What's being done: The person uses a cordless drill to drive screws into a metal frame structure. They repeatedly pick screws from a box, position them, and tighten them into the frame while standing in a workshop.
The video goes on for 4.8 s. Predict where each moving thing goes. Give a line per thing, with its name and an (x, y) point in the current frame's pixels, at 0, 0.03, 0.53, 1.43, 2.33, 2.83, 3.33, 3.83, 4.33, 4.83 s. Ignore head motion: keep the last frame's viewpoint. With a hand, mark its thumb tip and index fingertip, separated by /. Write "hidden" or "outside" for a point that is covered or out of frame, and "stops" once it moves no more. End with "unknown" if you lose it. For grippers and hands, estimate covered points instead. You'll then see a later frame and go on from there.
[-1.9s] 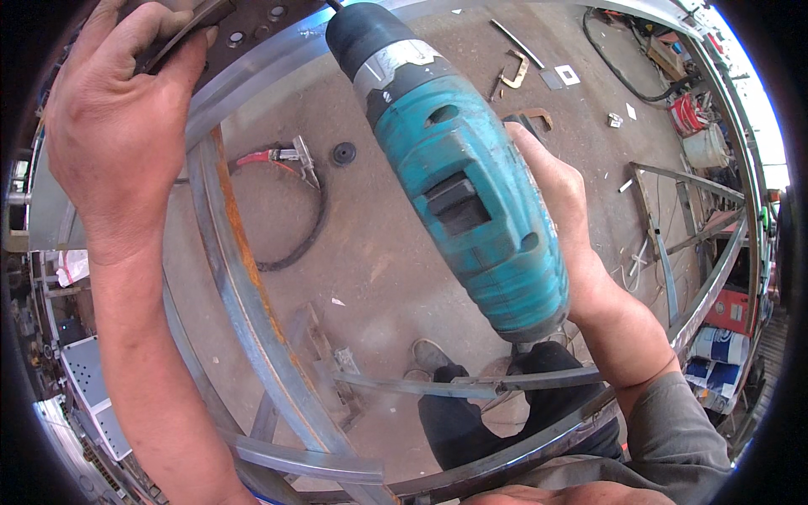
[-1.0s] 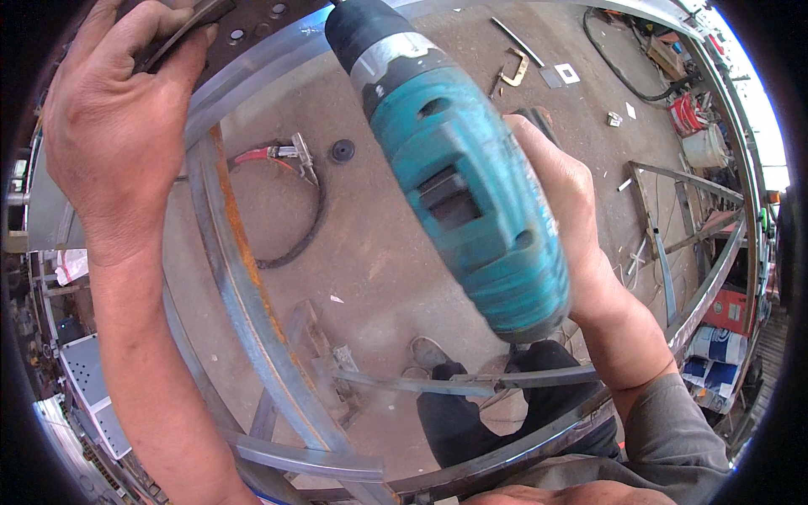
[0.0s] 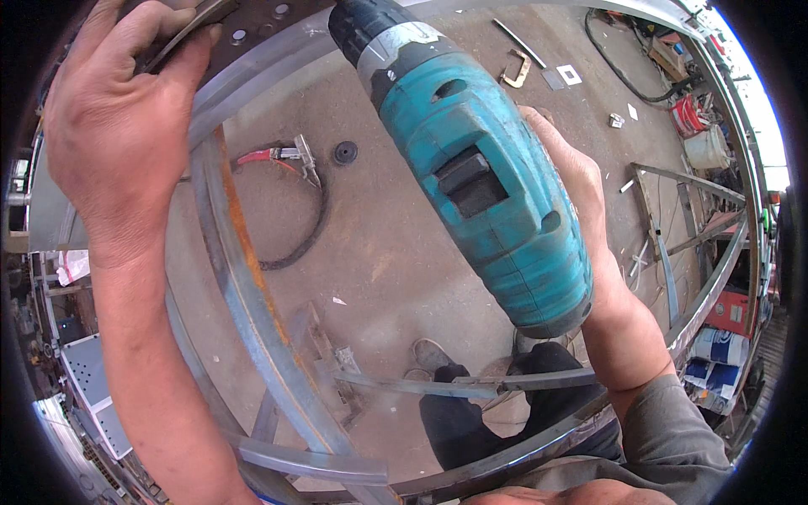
teal cordless drill: (465, 164) (464, 164) (456, 170) (608, 220) (694, 392) (704, 417) (689, 457) (664, 496) outside hidden
left hand: (209, 13)/(198, 0) (204, 17)/(195, 2) (194, 46)/(187, 23) (189, 36)/(167, 25) (152, 72)/(138, 42) unknown
right hand: (460, 199)/(476, 112) (460, 199)/(476, 112) (468, 188)/(476, 134) (578, 287)/(583, 228) (680, 412)/(690, 396) (686, 445)/(693, 434) (680, 478)/(688, 455) outside/(653, 501) outside unknown

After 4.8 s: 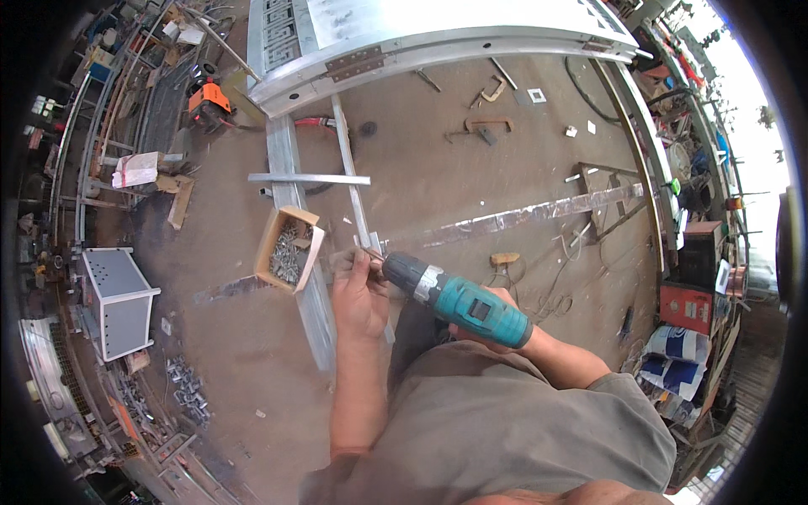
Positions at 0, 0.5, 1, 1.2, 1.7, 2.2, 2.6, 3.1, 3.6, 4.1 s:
teal cordless drill: (461, 300) (501, 322) (494, 311) (472, 298) (433, 165) (451, 145) (448, 147) (444, 149) stops
small silver screw: hidden (402, 267) (392, 279) (369, 260) (368, 89) hidden hidden hidden hidden hidden
left hand: (357, 252)/(359, 250) (387, 266)/(391, 263) (382, 277)/(386, 256) (364, 258)/(361, 231) (317, 112)/(300, 93) (317, 77)/(317, 66) stops
right hand: (452, 329)/(454, 311) (486, 356)/(488, 340) (478, 354)/(470, 331) (456, 346)/(443, 314) (403, 200)/(404, 177) (425, 167)/(432, 153) (430, 171)/(430, 166) (428, 172)/(428, 173) (427, 177)/(428, 173) (426, 182)/(431, 166)

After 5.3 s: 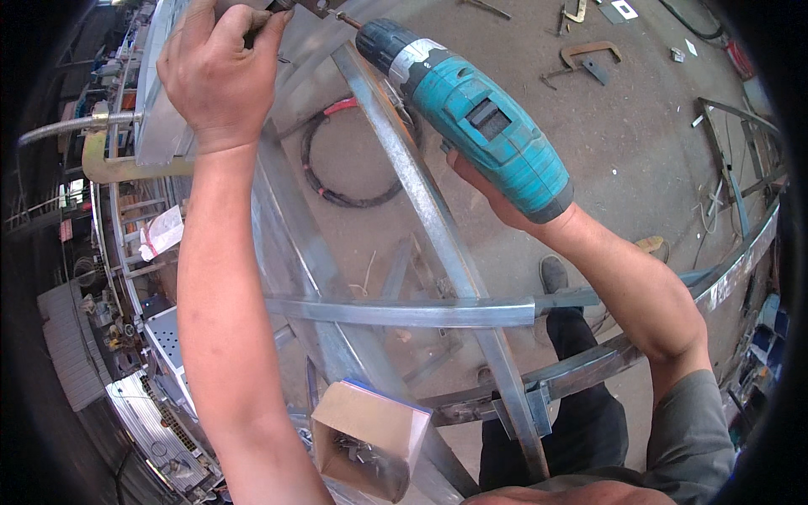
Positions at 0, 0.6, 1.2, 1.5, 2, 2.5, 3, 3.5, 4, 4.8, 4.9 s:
left hand: (276, 28)/(256, 37) (275, 27)/(257, 40) (286, 15)/(265, 25) (270, 29)/(254, 40) (267, 35)/(252, 46) (275, 26)/(256, 36) (273, 26)/(257, 36) (276, 23)/(258, 34) (277, 21)/(258, 31) (295, 12)/(267, 18) (294, 10)/(269, 18)
right hand: (458, 164)/(456, 132) (444, 155)/(446, 132) (440, 155)/(443, 138) (443, 160)/(446, 127) (443, 157)/(445, 136) (442, 158)/(444, 136) (444, 160)/(446, 129) (444, 158)/(445, 135) (442, 168)/(443, 108) (441, 168)/(442, 118) (440, 167)/(443, 118)

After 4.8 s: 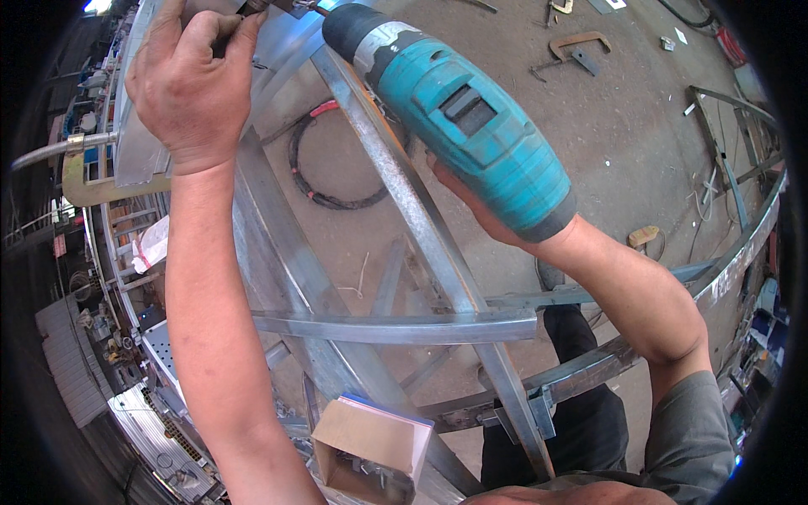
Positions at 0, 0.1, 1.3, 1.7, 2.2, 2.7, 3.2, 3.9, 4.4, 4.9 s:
teal cordless drill: (457, 116) (457, 116) (436, 134) (439, 131) (455, 118) (454, 119) (427, 138) (420, 143) stops
left hand: (269, 14)/(240, 23) (268, 12)/(241, 22) (250, 23)/(232, 36) (248, 27)/(231, 40) (247, 28)/(229, 40) (251, 25)/(230, 37) (249, 25)/(230, 38) (266, 19)/(237, 30) stops
right hand: (432, 173)/(431, 120) (430, 172)/(431, 119) (427, 181)/(429, 111) (428, 187)/(434, 112) (452, 174)/(441, 137) (443, 189)/(447, 112) (430, 196)/(439, 113) (419, 177)/(423, 120) (415, 185)/(423, 127) (415, 186)/(423, 129)

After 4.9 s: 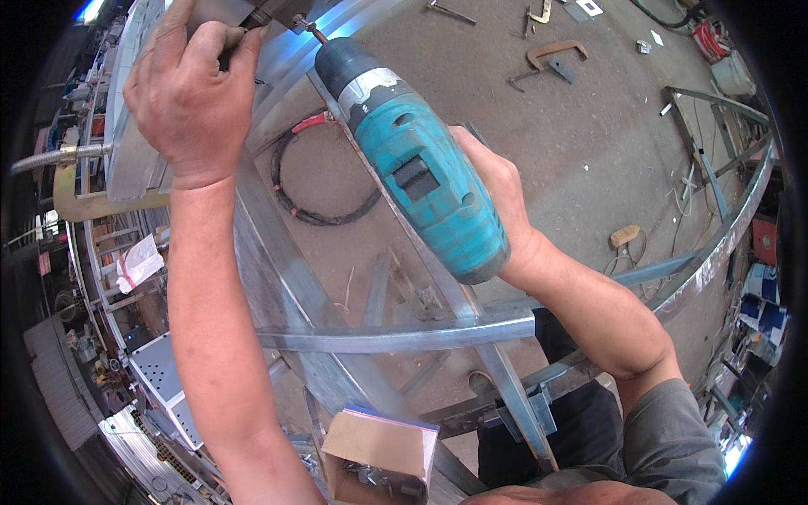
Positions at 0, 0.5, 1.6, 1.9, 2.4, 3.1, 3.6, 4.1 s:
teal cordless drill: (414, 158) (413, 158) (416, 161) (412, 163) (411, 164) (410, 166) (408, 171) (406, 173)
left hand: (260, 35)/(237, 44) (259, 35)/(236, 42) (245, 42)/(228, 53) (244, 30)/(229, 44) (246, 35)/(231, 47) (248, 33)/(229, 44) (261, 26)/(237, 33) (242, 38)/(219, 37)

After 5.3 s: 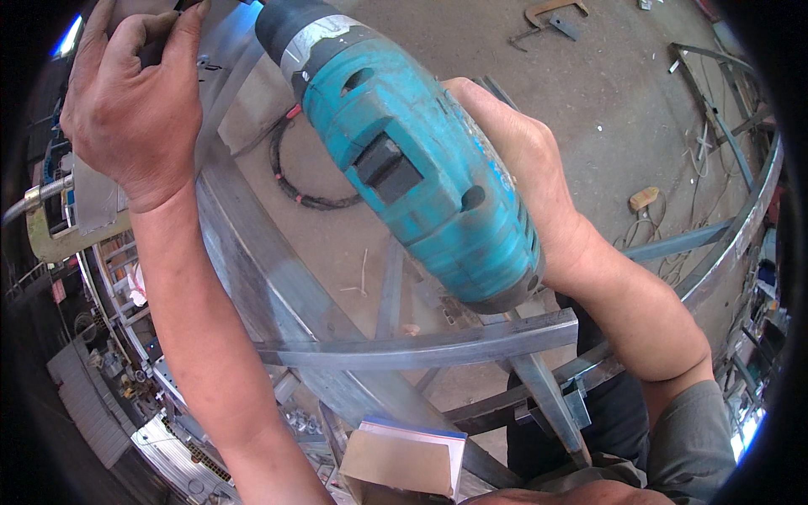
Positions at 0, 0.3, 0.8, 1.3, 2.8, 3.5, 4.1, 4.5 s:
left hand: (194, 25)/(164, 32) (195, 22)/(166, 29) (202, 13)/(173, 23) outside/(180, 11) (207, 11)/(180, 33) stops
right hand: (416, 173)/(418, 111) (417, 172)/(416, 110) (419, 176)/(422, 107) (416, 178)/(419, 114) (414, 190)/(419, 119) (414, 188)/(420, 119) (411, 194)/(421, 119) (415, 187)/(421, 120)

